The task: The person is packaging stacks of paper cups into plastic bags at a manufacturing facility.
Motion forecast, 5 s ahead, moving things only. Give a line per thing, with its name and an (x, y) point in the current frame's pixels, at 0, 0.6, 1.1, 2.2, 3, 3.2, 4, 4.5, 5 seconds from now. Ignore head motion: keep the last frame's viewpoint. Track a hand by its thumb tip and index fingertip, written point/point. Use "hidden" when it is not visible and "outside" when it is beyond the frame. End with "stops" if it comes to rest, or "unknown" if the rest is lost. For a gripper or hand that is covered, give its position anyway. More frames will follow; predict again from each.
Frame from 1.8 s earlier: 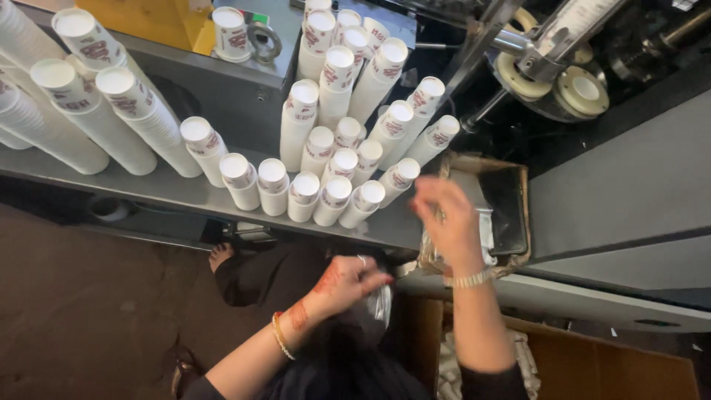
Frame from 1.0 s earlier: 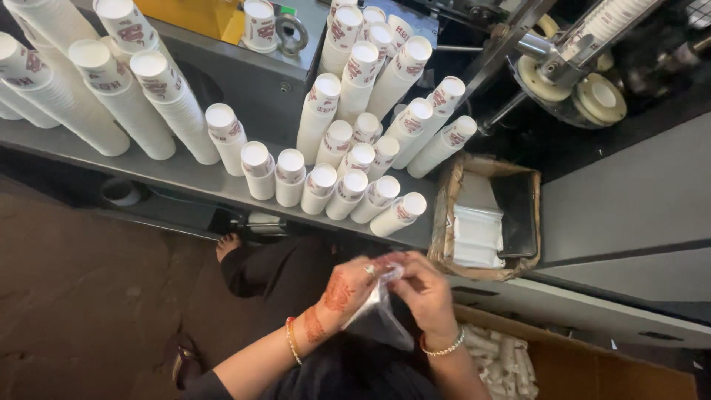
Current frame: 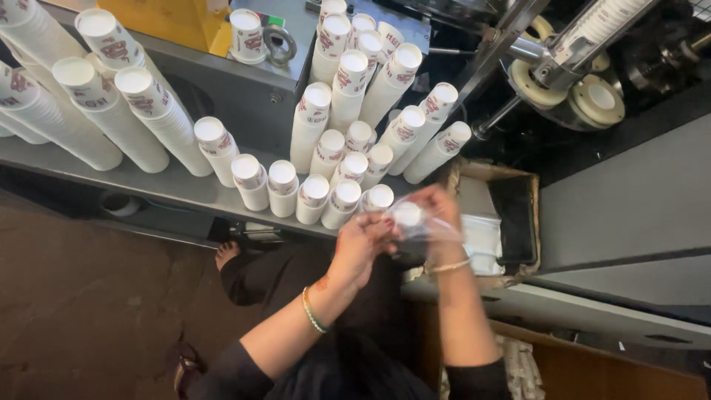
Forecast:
short stack of paper cups: (403, 219) (391, 322) (418, 318) hidden hidden hidden hidden hidden hidden
short stack of paper cups: (374, 202) (374, 202) (374, 202) (374, 202) (374, 202) (374, 202) (375, 246) (384, 308) (505, 353)
clear plastic bag: (427, 229) (390, 314) (418, 314) hidden hidden hidden hidden hidden hidden
clear plastic bag: hidden hidden hidden (450, 266) (397, 297) (395, 302) (393, 227) (382, 309) (506, 350)
left hand: (386, 223)/(389, 222) (395, 243)/(397, 239) (424, 307)/(424, 290) (424, 245)/(422, 234) (384, 280)/(380, 282) (387, 274)/(375, 284) (349, 246)/(348, 246) (391, 277)/(396, 267) (403, 278)/(400, 276)
right hand: (417, 205)/(416, 201) (405, 262)/(405, 260) (434, 324)/(439, 310) (480, 267)/(478, 264) (412, 281)/(405, 288) (391, 281)/(395, 281) (382, 229)/(379, 225) (418, 252)/(413, 249) (485, 308)/(489, 307)

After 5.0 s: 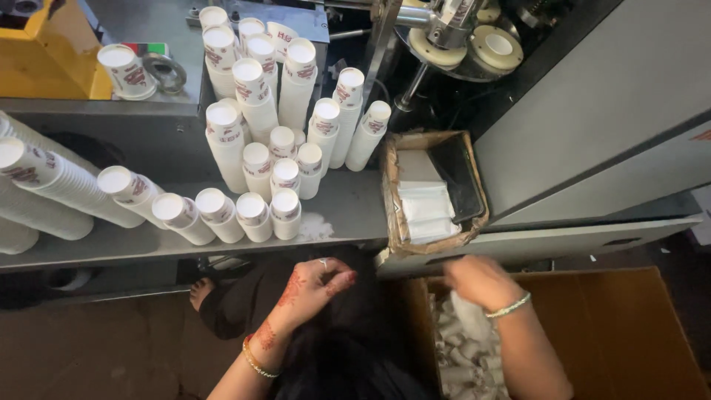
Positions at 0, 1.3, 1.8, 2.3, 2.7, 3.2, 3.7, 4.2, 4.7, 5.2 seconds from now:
short stack of paper cups: (309, 170) (309, 170) (309, 170) (305, 189) (282, 225) (282, 225) (282, 225) (327, 281) (329, 340) (454, 325)
clear plastic bag: hidden (330, 267) (314, 276) (322, 294) (345, 310) (328, 324) (322, 298) (350, 312) (332, 335) (454, 325)
left hand: (353, 277)/(351, 276) (295, 247)/(303, 243) (307, 256)/(299, 263) (312, 286)/(313, 285) (317, 301)/(329, 283) (314, 287)/(315, 294) (297, 231)/(303, 231) (304, 255)/(303, 251) (344, 309)/(343, 289) (331, 281)/(329, 278)
right hand: (443, 280)/(448, 278) (376, 253)/(380, 248) (331, 254)/(326, 252) (316, 186)/(326, 180) (329, 241)/(329, 232) (334, 276)/(335, 279) (333, 201)/(334, 200) (318, 237)/(316, 234) (346, 264)/(348, 264) (420, 257)/(423, 249)

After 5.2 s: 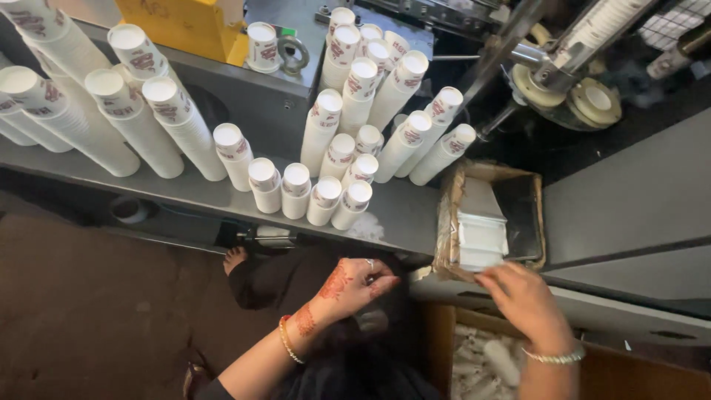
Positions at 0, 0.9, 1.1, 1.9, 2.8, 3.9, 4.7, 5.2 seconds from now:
short stack of paper cups: (360, 172) (360, 172) (360, 172) (360, 172) (360, 172) (370, 291) (386, 354) hidden
clear plastic bag: hidden hidden hidden (370, 282) (388, 324) (376, 297) (385, 349) hidden
left hand: (395, 282)/(391, 279) (381, 288)/(376, 284) (374, 264)/(372, 260) (351, 254)/(349, 261) (372, 273)/(374, 272) (353, 260)/(353, 259) (412, 325)/(410, 307) (365, 230)/(364, 226)
right hand: (481, 284)/(485, 277) (390, 236)/(400, 225) (370, 304)/(373, 287) (410, 294)/(396, 294) (401, 283)/(397, 286) (381, 240)/(379, 242) (406, 345)/(424, 330) (467, 194)/(468, 190)

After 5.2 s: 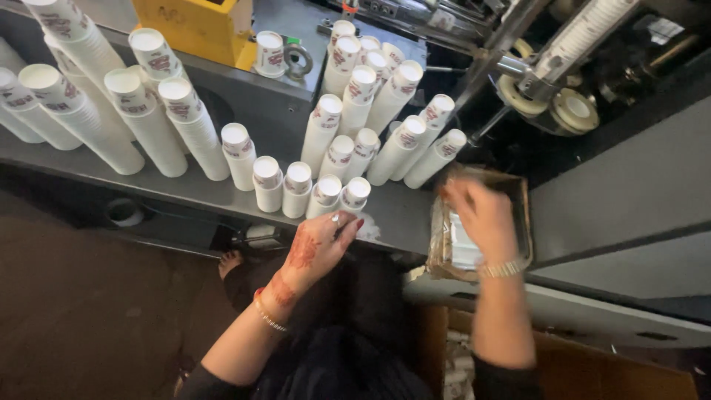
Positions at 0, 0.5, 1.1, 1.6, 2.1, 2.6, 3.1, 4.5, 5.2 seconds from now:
stack of printed paper cups: (396, 150) (385, 153) (345, 210) (343, 221) (346, 229) (360, 202) stops
stack of printed paper cups: (434, 159) (434, 159) (434, 159) (434, 159) (434, 159) (441, 171) (402, 239) (338, 228) (361, 205)
stack of printed paper cups: (429, 127) (429, 127) (429, 127) (429, 127) (429, 127) (429, 127) (429, 127) (429, 127) (502, 139)
left hand: (358, 224)/(357, 220) (357, 201)/(352, 198) (342, 214)/(339, 217) (358, 245)/(357, 254) (368, 251)/(359, 261) (381, 232)/(369, 237) (388, 265)/(384, 244) (341, 249)/(338, 262) (389, 245)/(386, 250)
right hand: (452, 193)/(453, 189) (389, 146)/(413, 130) (367, 229)/(373, 198) (369, 240)/(378, 210) (426, 203)/(451, 174) (449, 165)/(473, 144) (402, 257)/(408, 223) (443, 132)/(470, 103) (455, 171)/(470, 148)

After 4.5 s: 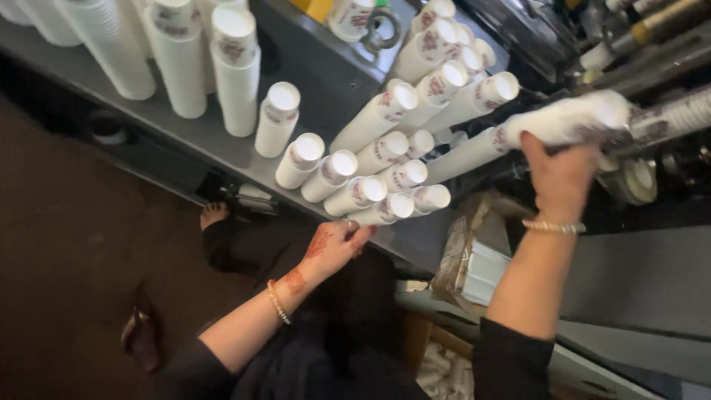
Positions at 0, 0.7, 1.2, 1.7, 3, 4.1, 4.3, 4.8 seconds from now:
stack of printed paper cups: (383, 210) (417, 193) stops
stack of printed paper cups: (472, 152) (592, 168) (384, 228) (389, 203) (374, 189) stops
stack of printed paper cups: (237, 72) (237, 72) (237, 72) (237, 72) (244, 62) (430, 209) (432, 206) (438, 210)
left hand: (372, 228)/(361, 239) (409, 232)/(404, 236) (341, 236)/(339, 234) (359, 218)/(352, 229) (246, 123)/(224, 100) (370, 234)/(364, 231) (380, 228)/(368, 231) (390, 226)/(383, 233)
right hand: (524, 138)/(569, 116) (520, 184)/(546, 165) (362, 247)/(370, 222) (375, 231)/(381, 199) (394, 258)/(402, 233) (405, 225)/(420, 200) stops

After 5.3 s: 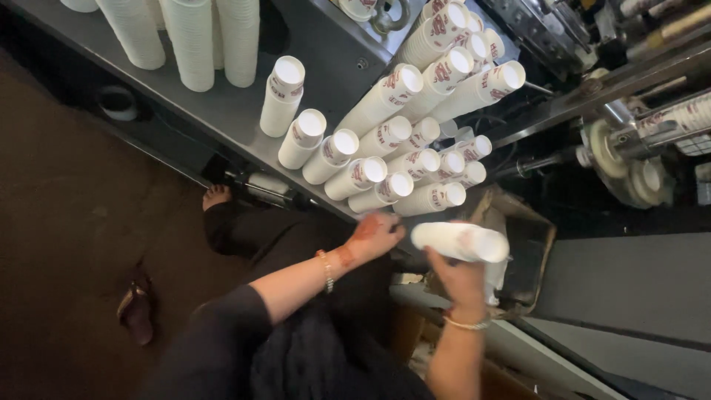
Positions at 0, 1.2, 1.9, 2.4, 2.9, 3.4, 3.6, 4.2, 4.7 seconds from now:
stack of printed paper cups: (458, 241) (439, 195) (416, 196) (416, 196) (416, 196) (416, 196) (416, 196) (416, 196) (396, 216)
clear plastic bag: hidden hidden hidden (499, 235) (524, 225) (447, 286) (496, 352) (474, 341) (447, 215)
left hand: (405, 228)/(399, 225) (405, 220)/(391, 238) (364, 260)/(355, 257) (362, 267)/(353, 264) (415, 245)/(409, 246) (436, 251)/(434, 248) (441, 260)/(448, 255) (425, 296)/(422, 292) (386, 210)/(383, 207)
right hand: (425, 248)/(447, 227) (447, 196)/(469, 173) (666, 88)/outside (505, 206)/(509, 204) (536, 243)/(531, 237) (481, 302)/(459, 292) (438, 274)/(437, 258) (417, 254)/(416, 253) (424, 208)/(423, 199)

